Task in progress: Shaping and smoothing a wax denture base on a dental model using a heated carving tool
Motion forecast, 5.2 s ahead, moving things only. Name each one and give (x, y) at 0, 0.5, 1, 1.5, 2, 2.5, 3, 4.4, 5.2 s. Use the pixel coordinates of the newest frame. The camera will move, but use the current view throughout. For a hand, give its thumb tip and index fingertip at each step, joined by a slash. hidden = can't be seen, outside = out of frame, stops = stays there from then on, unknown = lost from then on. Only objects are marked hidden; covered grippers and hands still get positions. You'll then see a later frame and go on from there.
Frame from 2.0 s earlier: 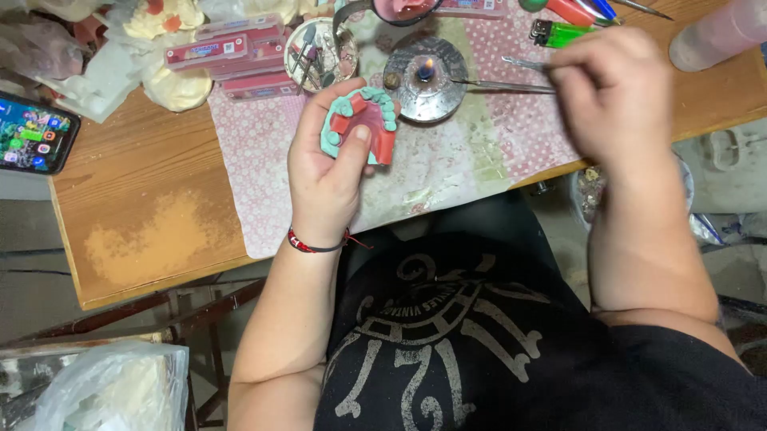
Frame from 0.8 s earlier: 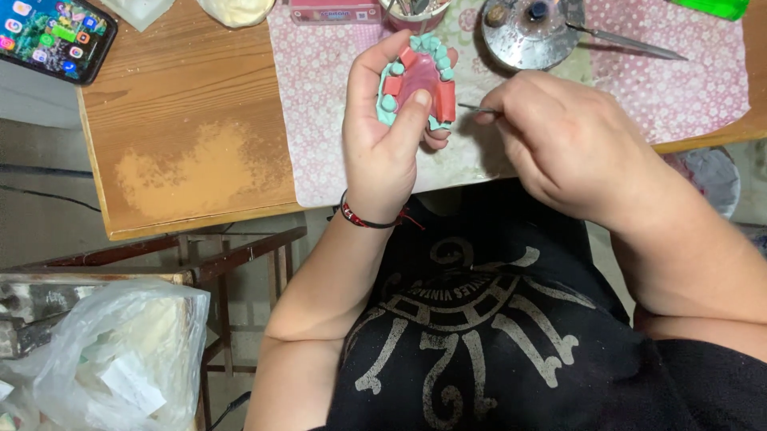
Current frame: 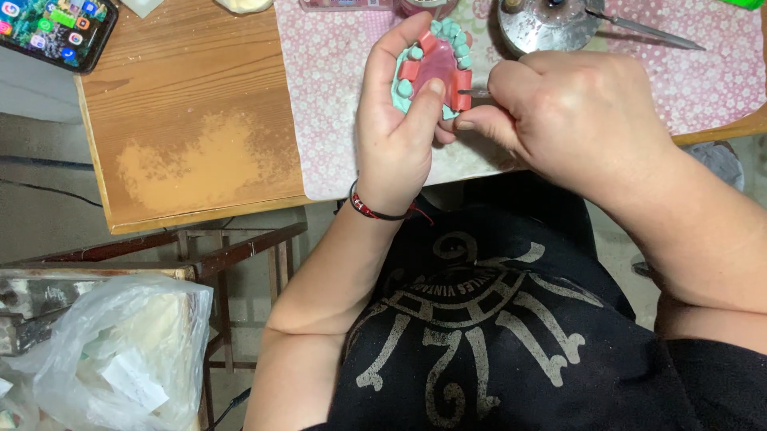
green dental model with red wax denture base: (433, 69) (427, 68) (427, 67) (425, 66) (423, 63) (419, 66) (427, 64) (466, 122) (464, 122)
flat-handled steel scalpel: (478, 92) (472, 94) (470, 99) hidden hidden hidden hidden (763, 41) (763, 41)
left hand: (437, 82)/(424, 20) (429, 79)/(419, 23) (430, 77)/(419, 23) (428, 74)/(415, 21) (428, 75)/(409, 21) (422, 82)/(404, 27) (450, 113)/(392, 15) (502, 180)/(435, 88) (501, 182)/(434, 89)
right hand: (457, 120)/(522, 108) (453, 111)/(511, 106) (454, 110)/(504, 110) (454, 108)/(499, 113) (478, 102)/(522, 122) unknown

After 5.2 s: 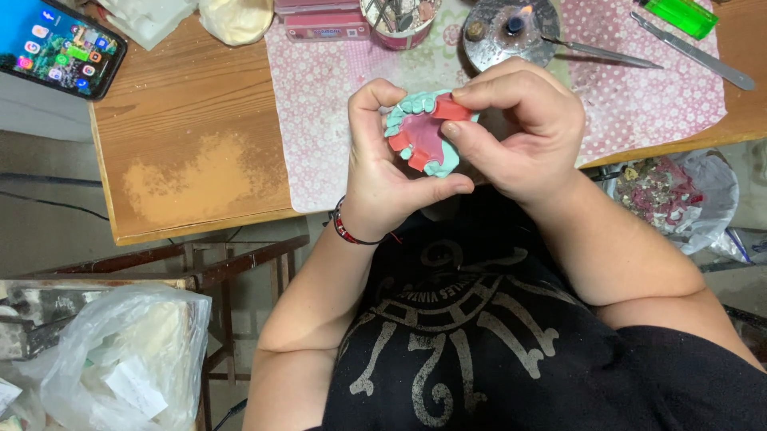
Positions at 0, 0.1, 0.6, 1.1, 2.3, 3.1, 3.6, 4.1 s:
green dental model with red wax denture base: (429, 131) (429, 130) (453, 136) (449, 128) (431, 117) (432, 117) (433, 117) (435, 123)
flat-handled steel scalpel: (695, 53) (695, 53) (695, 53) (680, 49) (447, 121) (450, 115) (453, 114) (460, 118)
left hand: (466, 185)/(401, 101) (466, 184)/(402, 100) (455, 163)/(451, 81) (450, 133)/(442, 101) (429, 121)/(415, 80) (431, 124)/(419, 75) (432, 127)/(421, 76) (433, 127)/(429, 82)
right hand: (441, 119)/(463, 99) (442, 121)/(464, 94) (478, 133)/(485, 51) (716, 77)/(708, 49) (478, 130)/(481, 134) (475, 123)/(479, 130) (477, 124)/(480, 133) (484, 125)/(489, 133)

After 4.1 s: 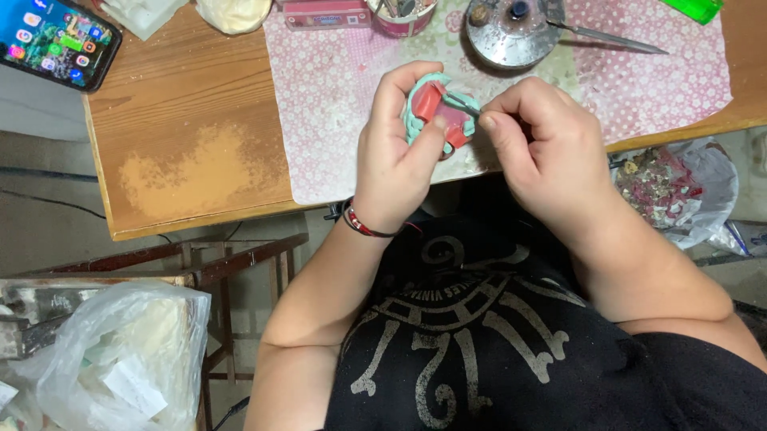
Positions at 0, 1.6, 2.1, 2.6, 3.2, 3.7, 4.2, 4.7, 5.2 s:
green dental model with red wax denture base: (440, 114) (448, 120) (442, 126) (446, 130) (454, 142) (451, 142) (450, 145) (448, 146) (439, 105)
flat-handled steel scalpel: (466, 107) hidden hidden hidden (678, 26) stops
left hand: (438, 118)/(434, 71) (448, 121)/(444, 90) (443, 128)/(448, 97) (440, 136)/(448, 103) (462, 150)/(463, 115) (453, 150)/(462, 119) (449, 150)/(460, 121) (452, 152)/(453, 114) (429, 141)/(439, 55)
right hand: (490, 115)/(494, 123) (572, 22)/(555, 28) unknown

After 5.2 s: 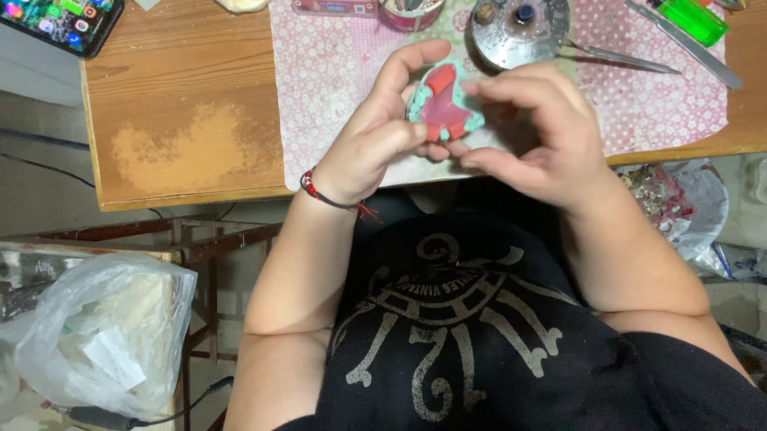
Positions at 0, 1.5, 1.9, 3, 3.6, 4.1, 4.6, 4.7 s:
green dental model with red wax denture base: (442, 103) (449, 116) (446, 106) (452, 109) (468, 111) (445, 105) (446, 112) (448, 116)
left hand: (429, 139)/(446, 53) (455, 154)/(436, 83) (461, 156)/(423, 70) (468, 143)/(433, 52) (453, 122)/(465, 91) (457, 154)/(421, 59) (434, 144)/(439, 60) (435, 146)/(443, 64)
right hand: (465, 152)/(488, 83) (470, 145)/(524, 97) (466, 142)/(521, 73) (478, 145)/(503, 79) (470, 125)/(519, 82) (508, 134)/(550, 56) (467, 149)/(475, 97) (472, 153)/(489, 96)

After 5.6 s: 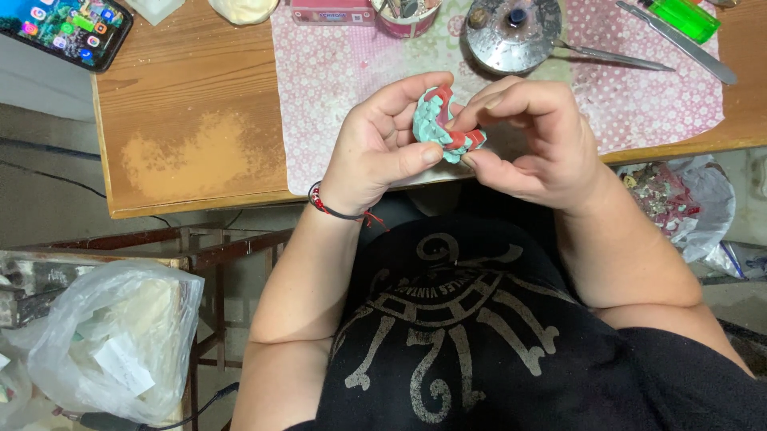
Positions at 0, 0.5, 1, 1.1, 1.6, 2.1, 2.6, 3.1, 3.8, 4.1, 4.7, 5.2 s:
green dental model with red wax denture base: (446, 123) (449, 116) (442, 112) (442, 108) (440, 121) (438, 130) (443, 124) (449, 122) (427, 109) (433, 115) (439, 114) (450, 104)
left hand: (441, 153)/(445, 80) (453, 164)/(437, 79) (441, 156)/(430, 62) (435, 155)/(426, 62) (454, 173)/(436, 77) (455, 175)/(432, 90) (439, 113)/(449, 87) (429, 104)/(450, 92) (436, 160)/(413, 69) (443, 164)/(423, 79) (444, 160)/(422, 64) (447, 155)/(417, 58)
right hand: (472, 160)/(498, 110) (463, 151)/(512, 106) (463, 162)/(500, 98) (470, 149)/(503, 100) (466, 164)/(496, 146) (469, 175)/(492, 158) (460, 122)/(496, 79) (454, 121)/(494, 82) (452, 157)/(490, 120) (454, 158)/(492, 120) (455, 160)/(504, 102) (467, 153)/(486, 103)

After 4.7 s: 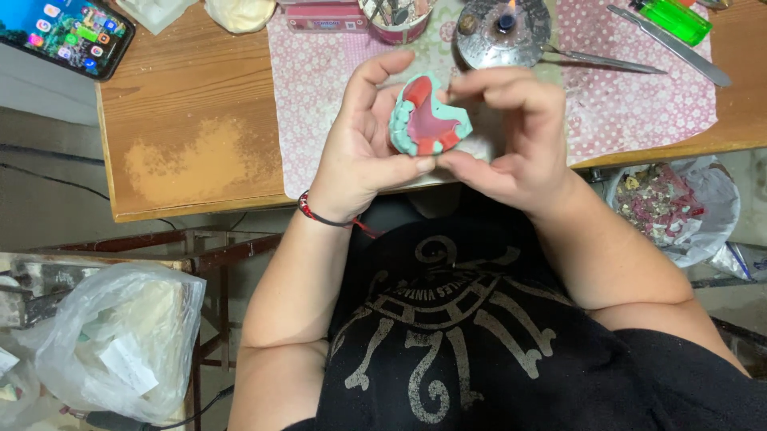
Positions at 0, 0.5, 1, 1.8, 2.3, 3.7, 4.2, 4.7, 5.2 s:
green dental model with red wax denture base: (428, 117) (438, 108) (430, 108) (414, 102) (414, 104) (405, 128) stops
left hand: (433, 163)/(411, 68) (437, 157)/(405, 62) (449, 149)/(431, 110) (422, 122)/(416, 123) (411, 129)/(412, 125) (393, 123)/(386, 82) (389, 117)/(388, 110) (391, 129)/(374, 112) (418, 163)/(390, 136)
right hand: (445, 162)/(490, 105) (457, 155)/(473, 106) (450, 149)/(459, 100) (431, 138)/(436, 100) (430, 137)/(431, 102) (426, 159)/(422, 114) (419, 166)/(425, 122) (423, 162)/(422, 119) (427, 163)/(421, 115)

